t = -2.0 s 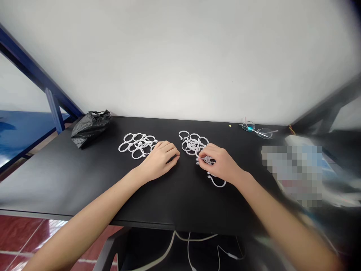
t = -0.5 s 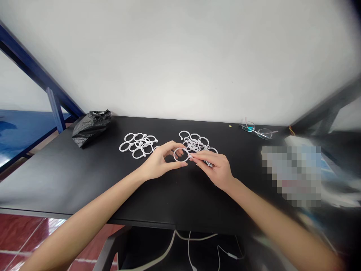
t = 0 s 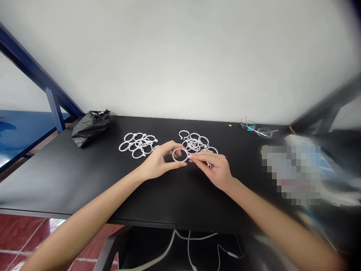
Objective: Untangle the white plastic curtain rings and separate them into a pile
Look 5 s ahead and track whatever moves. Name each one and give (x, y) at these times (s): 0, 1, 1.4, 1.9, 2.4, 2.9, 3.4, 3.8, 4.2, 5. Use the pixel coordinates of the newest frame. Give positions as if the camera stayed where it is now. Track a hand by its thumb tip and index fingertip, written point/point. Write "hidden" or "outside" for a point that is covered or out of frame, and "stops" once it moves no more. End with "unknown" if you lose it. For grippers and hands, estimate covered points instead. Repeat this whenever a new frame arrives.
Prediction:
white plastic curtain ring: (180, 154) (166, 147) (161, 144) (161, 144) (161, 144) (161, 144) (161, 144) hidden hidden hidden
white plastic curtain ring: hidden hidden (195, 146) (202, 139) (184, 152) (182, 156) (180, 155) (171, 152) (159, 142) (158, 141)
left hand: (185, 164)/(185, 151) (174, 150)/(177, 144) (185, 166)/(191, 158) (185, 160)/(189, 146) (185, 157)/(181, 159) (190, 167)/(188, 152) (188, 165)/(187, 152) (182, 161)/(179, 150) (163, 147)/(161, 142) (183, 164)/(186, 160)
right hand: (195, 159)/(188, 158) (201, 150)/(200, 148) (198, 151)/(196, 154) (205, 144)/(205, 141) (193, 163)/(192, 149) (195, 161)/(189, 160) (195, 161)/(190, 163) (194, 157)/(194, 146) (202, 148)/(199, 144) (201, 151)/(197, 154)

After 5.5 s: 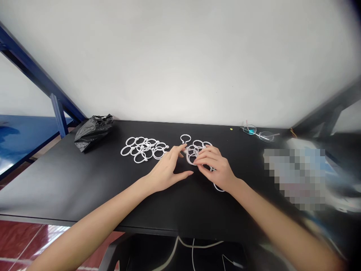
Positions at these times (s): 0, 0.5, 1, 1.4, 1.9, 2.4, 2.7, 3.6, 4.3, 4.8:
white plastic curtain ring: (192, 157) (189, 165) (185, 163) (184, 161) (178, 154) hidden hidden (155, 163) stops
white plastic curtain ring: hidden hidden hidden hidden hidden (194, 160) (194, 160) (193, 162) (187, 158) (183, 165)
left hand: (191, 172)/(190, 147) (193, 175)/(193, 159) (193, 173)/(191, 156) (191, 168)/(190, 156) (183, 159)/(185, 146) (163, 145)/(164, 141) (163, 145)/(165, 142) (187, 169)/(191, 161) (187, 159)/(183, 164) (192, 174)/(193, 160)
right hand: (199, 162)/(194, 167) (194, 170)/(189, 172) (194, 166)/(192, 163) (197, 165)/(192, 162) (197, 163)/(195, 151) (200, 159)/(195, 156) (202, 157)/(196, 156) (193, 166)/(193, 170) (197, 163)/(193, 154) (194, 167)/(191, 166)

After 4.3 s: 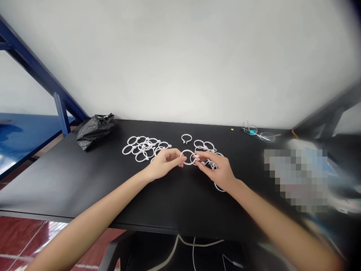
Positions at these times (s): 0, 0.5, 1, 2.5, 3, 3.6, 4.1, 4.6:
white plastic curtain ring: (188, 157) (184, 164) (183, 164) hidden hidden hidden hidden hidden
white plastic curtain ring: hidden (196, 158) (196, 158) (194, 161) (187, 159) (186, 158) stops
left hand: (187, 158)/(184, 164) (193, 173)/(193, 159) (192, 170)/(191, 166) (176, 154)/(178, 150) (188, 168)/(181, 167) (188, 167)/(188, 154) stops
right hand: (197, 162)/(194, 154) (195, 166)/(192, 165) (195, 167)/(191, 165) (194, 167)/(192, 168) (195, 163)/(192, 158) (196, 163)/(194, 162) (198, 163)/(194, 162) (197, 163)/(193, 159)

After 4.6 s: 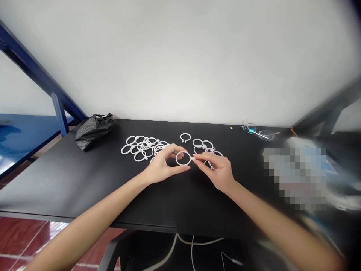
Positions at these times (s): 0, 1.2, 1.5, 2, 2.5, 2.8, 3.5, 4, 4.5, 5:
white plastic curtain ring: (198, 143) (198, 143) (196, 146) (189, 152) (183, 151) (189, 162) (191, 167) stops
white plastic curtain ring: (199, 150) (199, 150) (200, 153) (194, 154) (194, 157) (202, 149) (197, 165) (188, 154) (180, 165) (171, 153)
left hand: (188, 167)/(188, 155) (161, 145)/(154, 143) (168, 146)/(166, 142) (182, 161)/(187, 152) (182, 151)/(180, 159) (188, 161)/(187, 162) (193, 171)/(192, 167) (187, 153)/(185, 160) (192, 170)/(186, 166) (182, 156)/(176, 147)
right hand: (196, 162)/(192, 158) (199, 157)/(196, 156) (199, 159)/(196, 158) (196, 158)/(196, 156) (198, 159)/(200, 156) (209, 147)/(207, 147) (198, 154)/(198, 157) (197, 160)/(197, 159) (192, 169)/(189, 171) (201, 153)/(199, 149)

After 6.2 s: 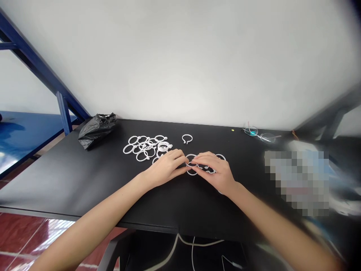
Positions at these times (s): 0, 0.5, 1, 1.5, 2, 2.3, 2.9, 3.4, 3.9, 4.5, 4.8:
white plastic curtain ring: (192, 169) (192, 169) (192, 169) (192, 169) (192, 165) (190, 161) (186, 161) (182, 165) (179, 159) hidden hidden
white plastic curtain ring: (191, 160) (189, 158) (182, 163) hidden hidden hidden hidden hidden hidden hidden hidden
left hand: (190, 168)/(188, 166) (189, 166)/(186, 158) (191, 167)/(188, 164) (158, 137)/(155, 134) (157, 143)/(153, 140) (182, 159)/(181, 148) (183, 161)/(179, 166) (192, 169)/(187, 163) (187, 163)/(183, 157) (164, 145)/(159, 141) (169, 144)/(168, 140)
right hand: (195, 167)/(192, 165) (197, 160)/(196, 157) (195, 166)/(191, 166) (199, 158)/(197, 154) (192, 171)/(194, 176) (192, 170)/(191, 172) (196, 163)/(194, 160) (195, 167)/(191, 167) (196, 163)/(195, 154) (214, 153)/(215, 151) (221, 158)/(215, 153)

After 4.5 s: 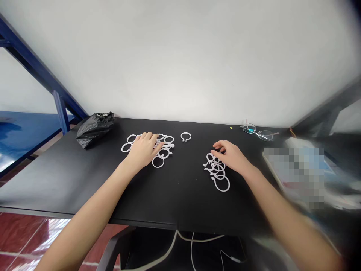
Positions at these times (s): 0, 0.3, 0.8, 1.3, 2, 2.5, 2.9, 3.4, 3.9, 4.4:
white plastic curtain ring: hidden hidden (211, 147) (206, 148) (200, 147) (193, 155) (192, 160) (207, 159) (205, 153) (192, 159)
white plastic curtain ring: hidden hidden (205, 156) (204, 156) (196, 155) (190, 164) (192, 168) (191, 162) (192, 166) (190, 171)
left hand: (162, 143)/(158, 139) (168, 142)/(167, 138) (175, 148)/(176, 149) (184, 159)/(186, 156) (191, 167)/(192, 157) (191, 163)/(186, 164) (196, 172)/(195, 157) (197, 166)/(187, 168) (194, 173)/(197, 173) (192, 166)/(191, 157)
right hand: (212, 151)/(213, 149) (220, 155)/(213, 150) (210, 144)/(210, 144) (206, 146)/(205, 146) (204, 148)/(199, 144) (199, 155)/(192, 150) (199, 158)/(193, 156) (201, 150)/(200, 157) (206, 143)/(204, 151) (196, 155)/(190, 155)

